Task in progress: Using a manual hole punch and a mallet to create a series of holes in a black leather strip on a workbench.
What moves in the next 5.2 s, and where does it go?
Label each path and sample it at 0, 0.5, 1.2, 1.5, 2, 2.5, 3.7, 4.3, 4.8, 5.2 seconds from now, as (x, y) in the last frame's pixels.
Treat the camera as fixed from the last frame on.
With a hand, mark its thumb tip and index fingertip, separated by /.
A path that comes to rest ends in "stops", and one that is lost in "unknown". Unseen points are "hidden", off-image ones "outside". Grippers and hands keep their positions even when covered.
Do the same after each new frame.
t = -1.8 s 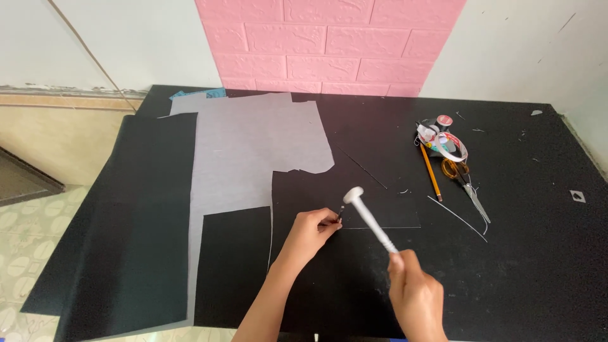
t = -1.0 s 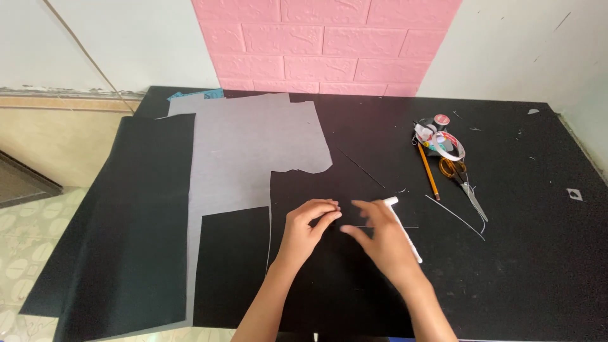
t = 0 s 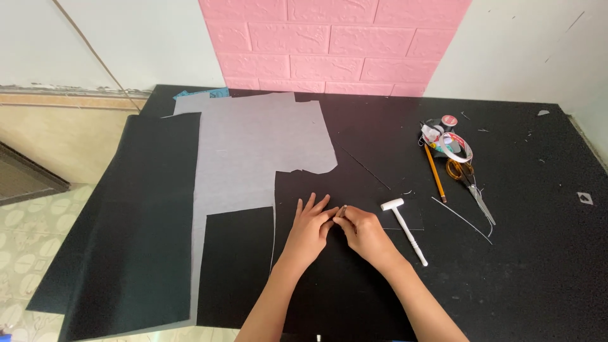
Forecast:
white mallet: (406, 230) (406, 230) (406, 230) (406, 230) (406, 230) (406, 230) (406, 230) (413, 219) (389, 233) (387, 231)
small metal hole punch: (342, 213) (354, 206) (346, 210) (346, 209) (346, 210) (347, 210) (350, 212) stops
left hand: (331, 222)/(338, 210) (331, 223)/(338, 210) (331, 223)/(338, 210) (331, 223)/(338, 211) (331, 223)/(338, 211) (331, 223)/(338, 210) (350, 220)/(353, 213) (349, 221)/(350, 218) stops
right hand: (338, 221)/(341, 227) (346, 211)/(349, 220) (341, 218)/(344, 225) (343, 218)/(346, 225) (342, 218)/(347, 226) (343, 219)/(347, 228) (411, 260)/(427, 249) (424, 251)/(405, 242) (403, 274)/(396, 266) (407, 271)/(403, 265)

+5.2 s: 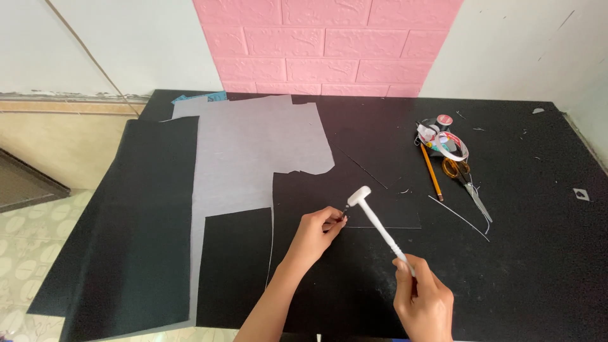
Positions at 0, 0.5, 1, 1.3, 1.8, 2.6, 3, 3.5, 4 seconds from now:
right hand: (401, 268)/(398, 263) (401, 262)/(396, 257) (414, 265)/(407, 255) (403, 263)/(398, 252) (413, 263)/(406, 254) (406, 262)/(397, 257) (399, 262)/(392, 258) (407, 263)/(400, 254) (401, 263)/(395, 255)

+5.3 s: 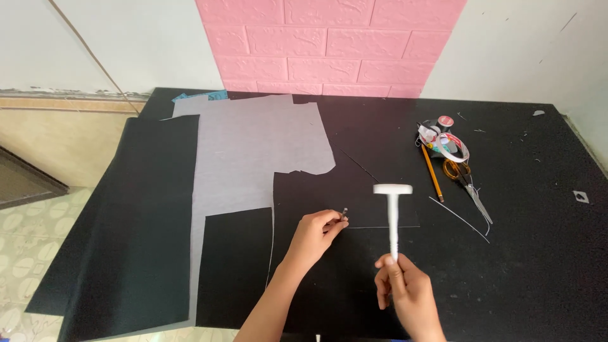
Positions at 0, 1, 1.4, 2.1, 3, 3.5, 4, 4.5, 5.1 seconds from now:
white mallet: (393, 230) (378, 236) (377, 236) (371, 235) (353, 192) (361, 184) (377, 182) (369, 188) (363, 195)
small metal hole punch: (343, 217) (345, 218) (344, 218) (342, 217) (338, 196) (341, 183) (340, 179) (341, 184) (340, 186)
black leather strip: (372, 213) (372, 213) (372, 213) (372, 213) (364, 199) (367, 185) stops
left hand: (346, 224)/(344, 226) (347, 226)/(346, 223) (347, 226)/(346, 223) (346, 225)/(346, 222) (340, 207)/(341, 205) (343, 195)/(341, 197) (343, 190)/(343, 188) stops
right hand: (388, 257)/(375, 270) (394, 270)/(389, 278) (391, 271)/(389, 278) (389, 267)/(386, 274) (368, 210)/(363, 225) (377, 203)/(372, 218) (392, 206)/(387, 216) (384, 211)/(380, 220) (380, 216)/(378, 227)

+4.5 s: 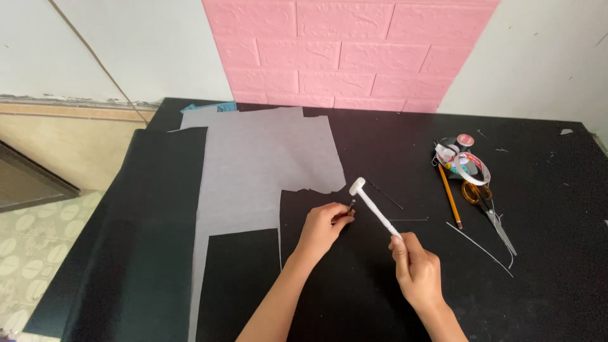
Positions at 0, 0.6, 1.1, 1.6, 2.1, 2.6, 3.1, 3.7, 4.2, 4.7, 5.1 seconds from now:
white mallet: (380, 216) (374, 224) (371, 224) (371, 224) (371, 224) (371, 225) (371, 226) (370, 224) (366, 226) (372, 221) (378, 216)

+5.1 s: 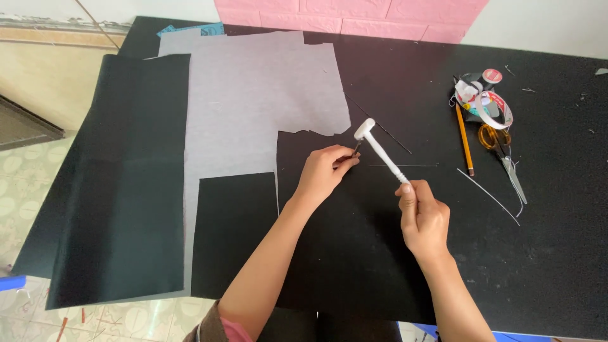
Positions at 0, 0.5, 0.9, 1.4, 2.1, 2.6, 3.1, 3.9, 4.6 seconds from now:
white mallet: (388, 160) (395, 163) (396, 162) (398, 161) (399, 163) (393, 163) (393, 166) (411, 155) (408, 162)
right hand: (410, 186)/(399, 196) (416, 194)/(407, 201) (416, 194)/(407, 198) (418, 194)/(407, 200) (421, 196)/(409, 199) (416, 194)/(405, 200) (414, 197)/(404, 200) (429, 191)/(418, 188) (355, 151)/(362, 138)

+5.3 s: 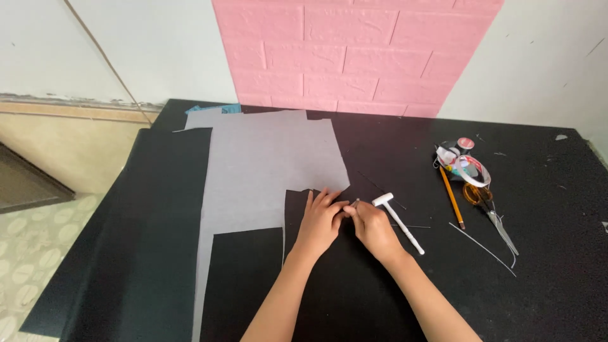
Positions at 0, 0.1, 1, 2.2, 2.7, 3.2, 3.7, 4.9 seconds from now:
left hand: (344, 214)/(348, 205) (345, 214)/(348, 203) (343, 214)/(347, 202) (343, 215)/(348, 204) (343, 215)/(347, 204) (364, 206)/(367, 195) (358, 205)/(360, 202) (362, 217)/(363, 212)
right hand: (347, 209)/(356, 223) (345, 207)/(354, 224) (345, 210)/(351, 223) (349, 207)/(355, 213) (349, 207)/(354, 215) (349, 211)/(355, 218) (410, 248)/(424, 243) (413, 260)/(409, 265)

